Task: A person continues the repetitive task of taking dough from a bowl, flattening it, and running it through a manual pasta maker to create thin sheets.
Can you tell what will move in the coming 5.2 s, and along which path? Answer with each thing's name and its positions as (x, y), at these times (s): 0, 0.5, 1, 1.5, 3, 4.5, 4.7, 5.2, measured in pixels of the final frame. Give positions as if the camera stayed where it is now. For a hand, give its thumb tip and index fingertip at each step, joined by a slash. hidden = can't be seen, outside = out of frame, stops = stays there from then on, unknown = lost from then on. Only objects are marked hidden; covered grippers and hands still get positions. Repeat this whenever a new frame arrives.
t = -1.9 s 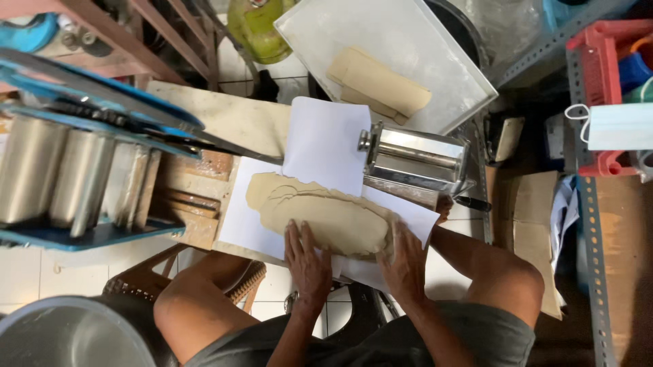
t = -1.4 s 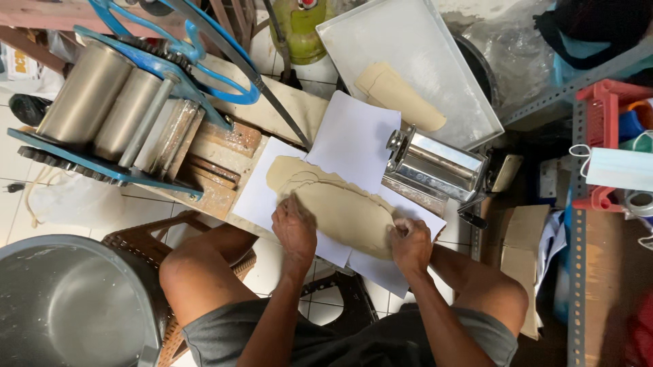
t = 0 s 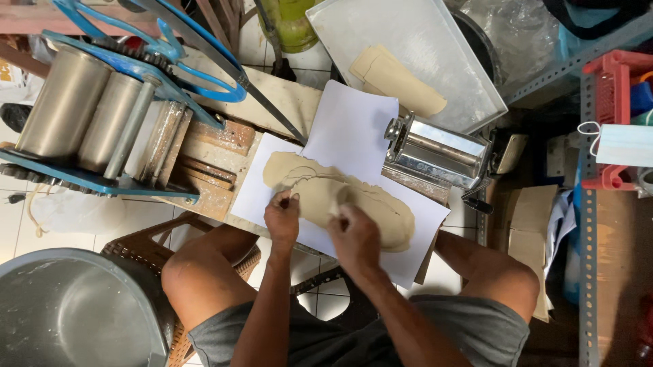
beige dough piece: (320, 201) (340, 216) (349, 197) (357, 208) (353, 207) (355, 207) (355, 207) (364, 200)
left hand: (298, 194)/(295, 193) (292, 210)/(289, 203) (302, 200)/(295, 191) (313, 207)/(308, 199) (325, 212)/(323, 194) (333, 212)/(339, 197) (334, 212)/(336, 194) (346, 213)/(343, 205)
right hand: (330, 220)/(335, 223) (383, 222)/(385, 227) (397, 196)/(399, 199) (403, 210)/(407, 207) (365, 244)/(369, 240) (371, 216)/(377, 203) (373, 210)/(382, 203) (361, 201)/(369, 203)

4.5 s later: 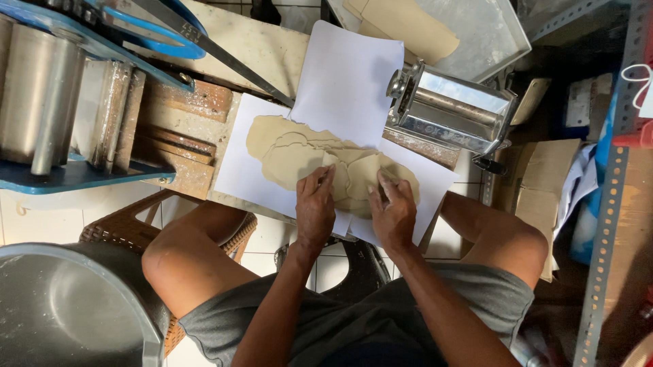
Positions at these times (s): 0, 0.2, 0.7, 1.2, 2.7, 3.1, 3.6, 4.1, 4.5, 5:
beige dough piece: (352, 179) (352, 179) (362, 172) (370, 229) (400, 253) (393, 240) (385, 221) (427, 195) (456, 148) (463, 141)
left hand: (327, 185)/(333, 168) (328, 185)/(329, 165) (342, 186)/(339, 178) (369, 237)/(359, 218) (414, 256)/(400, 236) (361, 217)/(358, 211) (368, 199)/(365, 204) (408, 165)/(400, 149) (443, 151)/(451, 127) (455, 134)/(459, 121)
right hand: (371, 188)/(377, 174) (372, 182)/(382, 172) (358, 175)/(368, 175) (394, 211)/(386, 219) (395, 244)/(403, 238) (430, 220)/(411, 234) (401, 202)/(401, 217) (465, 178)/(446, 188) (491, 164)/(493, 132) (491, 134)/(481, 125)

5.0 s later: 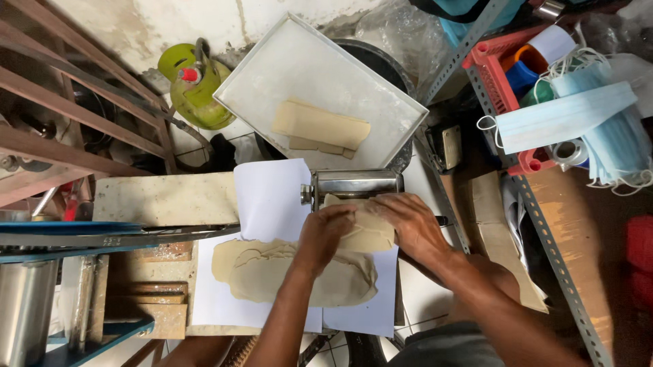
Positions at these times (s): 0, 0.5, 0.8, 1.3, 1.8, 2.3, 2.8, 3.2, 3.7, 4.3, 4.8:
beige dough piece: (363, 224) (368, 195) (364, 194) (370, 203) (364, 185) (363, 193) (366, 203) (378, 211) (367, 237) (366, 221) (364, 229)
pasta maker crank with black grip: (441, 220) (441, 220) (441, 220) (441, 220) (441, 220) (441, 220) (424, 231) (421, 265) (451, 296) (478, 233) (463, 183)
left hand: (355, 220)/(358, 207) (333, 206)/(345, 190) (338, 201)/(347, 185) (352, 207)/(371, 180) (356, 180)/(357, 179) (355, 192)/(356, 194) (362, 212)/(362, 196) (342, 219)/(380, 205) (349, 252)/(381, 220) (382, 264)/(387, 209) (371, 183)/(374, 187)
right hand: (380, 213)/(370, 208) (384, 195)/(367, 185) (385, 201)/(368, 180) (387, 197)/(373, 189) (403, 254)/(401, 251) (401, 262)/(382, 284) (424, 254)/(436, 223) (413, 265)/(419, 267) (438, 300)/(444, 290) (488, 219)/(470, 208) (469, 182)/(462, 173)

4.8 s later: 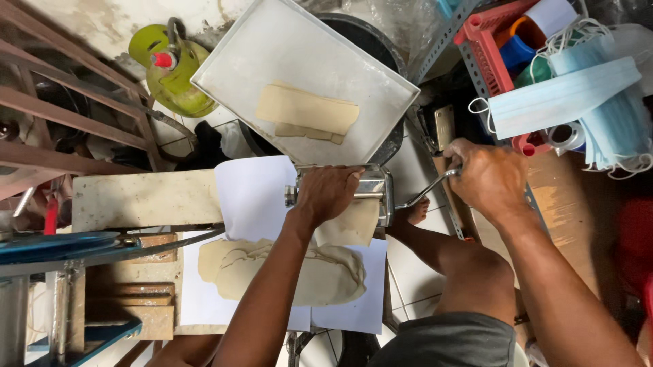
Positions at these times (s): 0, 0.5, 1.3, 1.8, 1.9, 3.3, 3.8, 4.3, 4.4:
beige dough piece: (351, 222) (358, 229) (364, 238) (367, 235) (369, 230) (377, 230) (372, 229) (373, 224) (376, 225)
pasta maker crank with black grip: (454, 171) (418, 150) (421, 277) (469, 265) (470, 220) (410, 250) (422, 286) (455, 296) (464, 293)
left hand: (356, 175)/(361, 178) (358, 180)/(366, 175) (363, 196)/(370, 179) (363, 199)/(374, 183) (365, 198)/(375, 182) (360, 196)/(375, 196) (372, 257)/(373, 191) (374, 255)/(374, 191) (374, 253)/(375, 190)
right hand: (460, 170)/(453, 161) (425, 149)/(421, 149) (417, 282)/(424, 279) (473, 257)/(463, 236) (485, 208)/(466, 201) (406, 255)/(418, 255) (417, 287)/(427, 289) (446, 298)/(456, 280) (458, 292)/(457, 272)

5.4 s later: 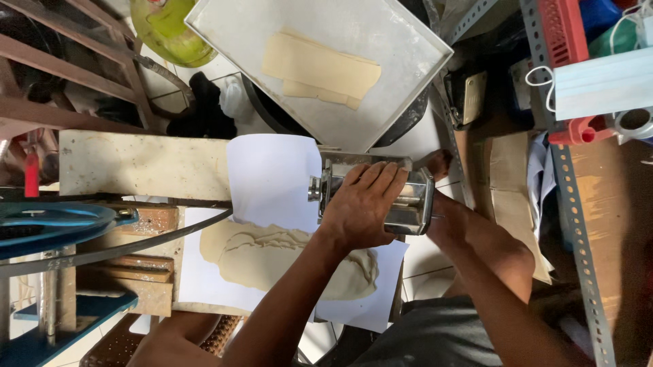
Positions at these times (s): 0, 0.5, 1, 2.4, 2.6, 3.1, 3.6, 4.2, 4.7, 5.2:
beige dough piece: hidden hidden hidden (341, 354) (328, 358) (344, 345) (359, 357) (361, 350) (372, 363) (358, 337)
pasta maker crank with black grip: (510, 237) (518, 211) (446, 210) (454, 206) stops
left hand: (390, 237)/(406, 172) (344, 268)/(344, 253) (303, 264)/(300, 246) (304, 329)/(326, 305) (291, 323)/(342, 306) (275, 334)/(315, 318) (325, 337)/(357, 318) (321, 323)/(354, 321) (328, 322)/(343, 341) (335, 337)/(345, 323)
right hand: (422, 207)/(422, 203) (533, 195)/(522, 205) (450, 243)/(452, 222) (357, 363)/(362, 364) outside/(333, 354) (393, 333)/(398, 319) (371, 344)/(359, 320) (387, 331)/(380, 305) (391, 359)/(394, 359) (379, 337)/(375, 322)

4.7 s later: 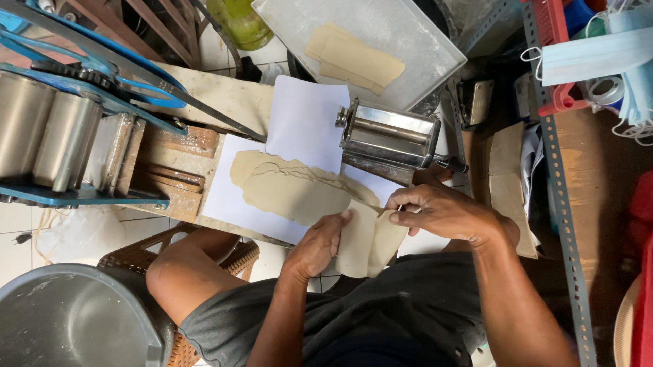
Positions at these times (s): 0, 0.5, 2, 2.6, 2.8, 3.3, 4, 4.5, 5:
beige dough piece: (369, 240) (360, 218) (362, 216) (360, 229) (362, 229) (369, 237) (370, 233) (372, 230) (379, 224)
left hand: (335, 215)/(345, 234) (342, 210)/(351, 204) (328, 191)/(335, 191) (337, 193)/(348, 204) (346, 198)/(349, 206) (355, 211)/(359, 201) (369, 212)/(363, 193) (349, 208)/(358, 198) (373, 240)/(362, 224)
right hand: (387, 217)/(389, 224) (378, 220)/(375, 212) (373, 241)/(378, 224) (359, 250)/(365, 235) (357, 249)/(366, 236) (354, 243)/(361, 239) (363, 229)/(368, 225) (376, 216)/(374, 225) (374, 213)/(381, 207)

